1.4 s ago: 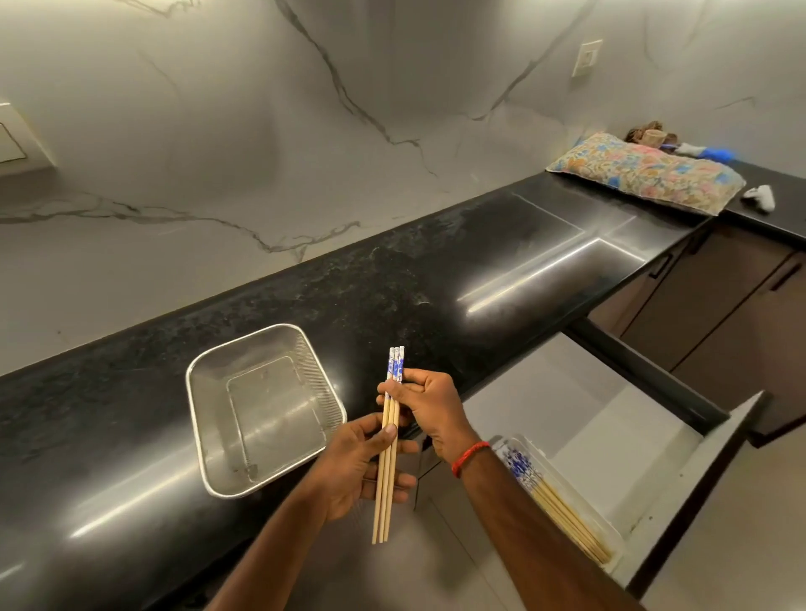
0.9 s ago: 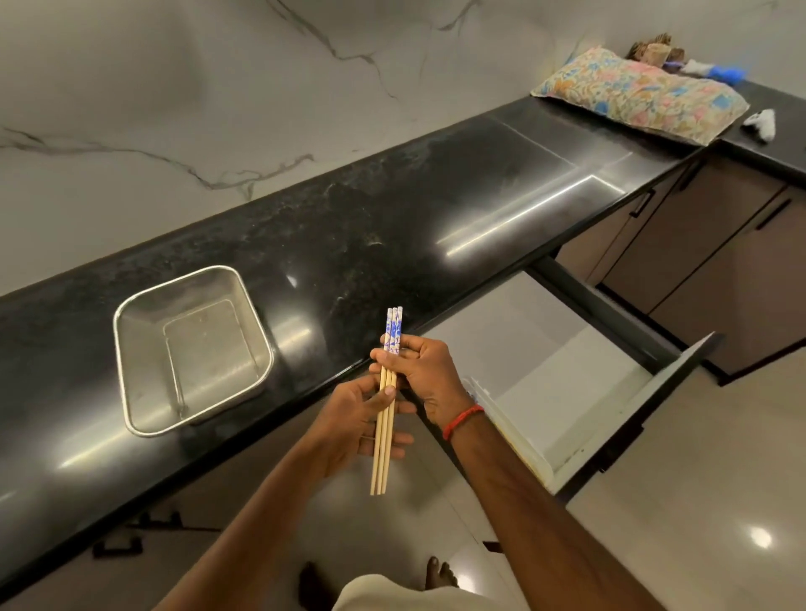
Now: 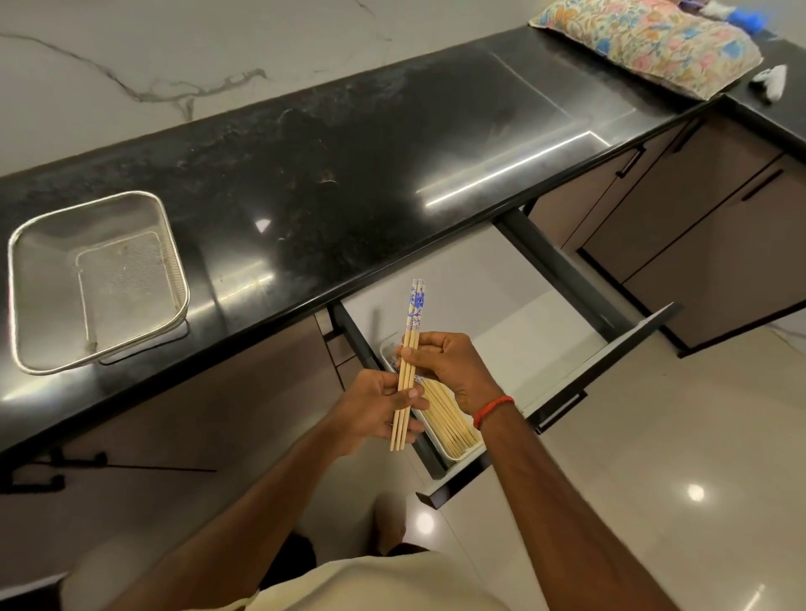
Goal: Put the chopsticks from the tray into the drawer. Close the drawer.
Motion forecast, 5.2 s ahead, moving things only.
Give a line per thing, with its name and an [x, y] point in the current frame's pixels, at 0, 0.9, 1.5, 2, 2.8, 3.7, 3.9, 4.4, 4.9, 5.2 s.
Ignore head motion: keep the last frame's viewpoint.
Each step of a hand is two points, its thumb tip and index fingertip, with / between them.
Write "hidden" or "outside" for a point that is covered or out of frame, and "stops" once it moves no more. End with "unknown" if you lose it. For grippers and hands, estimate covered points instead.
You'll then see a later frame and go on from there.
bunch of wooden chopsticks with blue-patterned tops: [408, 365] [432, 382] [427, 398] hidden hidden hidden hidden hidden hidden hidden
kitchen drawer with white interior: [497, 334] [497, 334] [497, 334] [497, 334] [497, 334] [497, 334] [497, 334] [477, 342] [459, 319] [441, 291]
left hand: [420, 389]/[422, 390] [396, 390]/[396, 396] [382, 397]/[381, 406] [377, 400]/[378, 409] [366, 408]/[369, 418] [378, 402]/[379, 408] [361, 400]/[364, 407] [358, 399]/[362, 404] [342, 389]/[346, 393] [330, 368]/[335, 371]
right hand: [405, 353]/[400, 343] [429, 386]/[435, 386] [431, 384]/[429, 383] [431, 384]/[430, 378] [418, 385]/[412, 376] [432, 401]/[432, 393] [474, 395]/[479, 382] [512, 431]/[537, 413] [476, 386]/[492, 375] [433, 332]/[452, 322]

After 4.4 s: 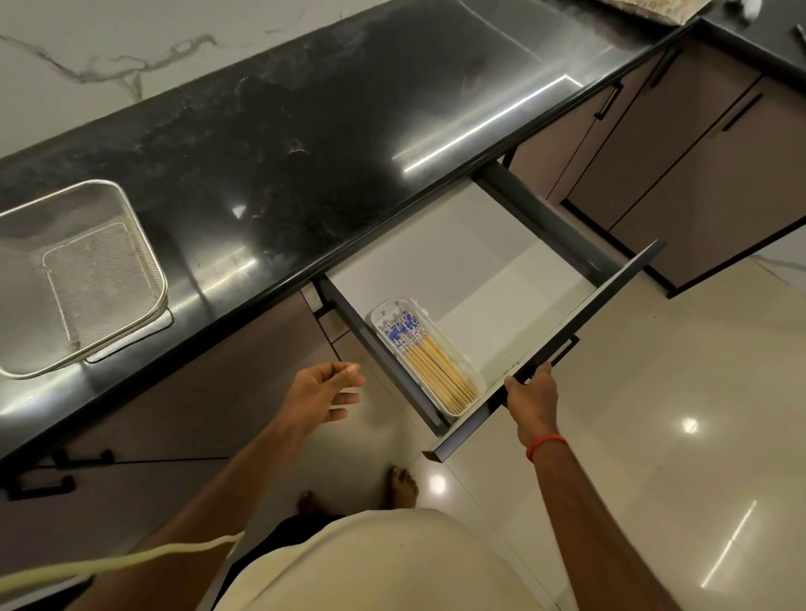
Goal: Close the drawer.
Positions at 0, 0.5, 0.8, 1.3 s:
kitchen drawer with white interior: [469, 300] [448, 279] [426, 252] [400, 251]
left hand: [354, 366]/[359, 371] [336, 358]/[342, 363] [322, 338]/[328, 342] [299, 302]/[303, 300]
right hand: [510, 381]/[533, 361] [471, 342]/[486, 331] [422, 293]/[441, 282] [384, 244]/[381, 252]

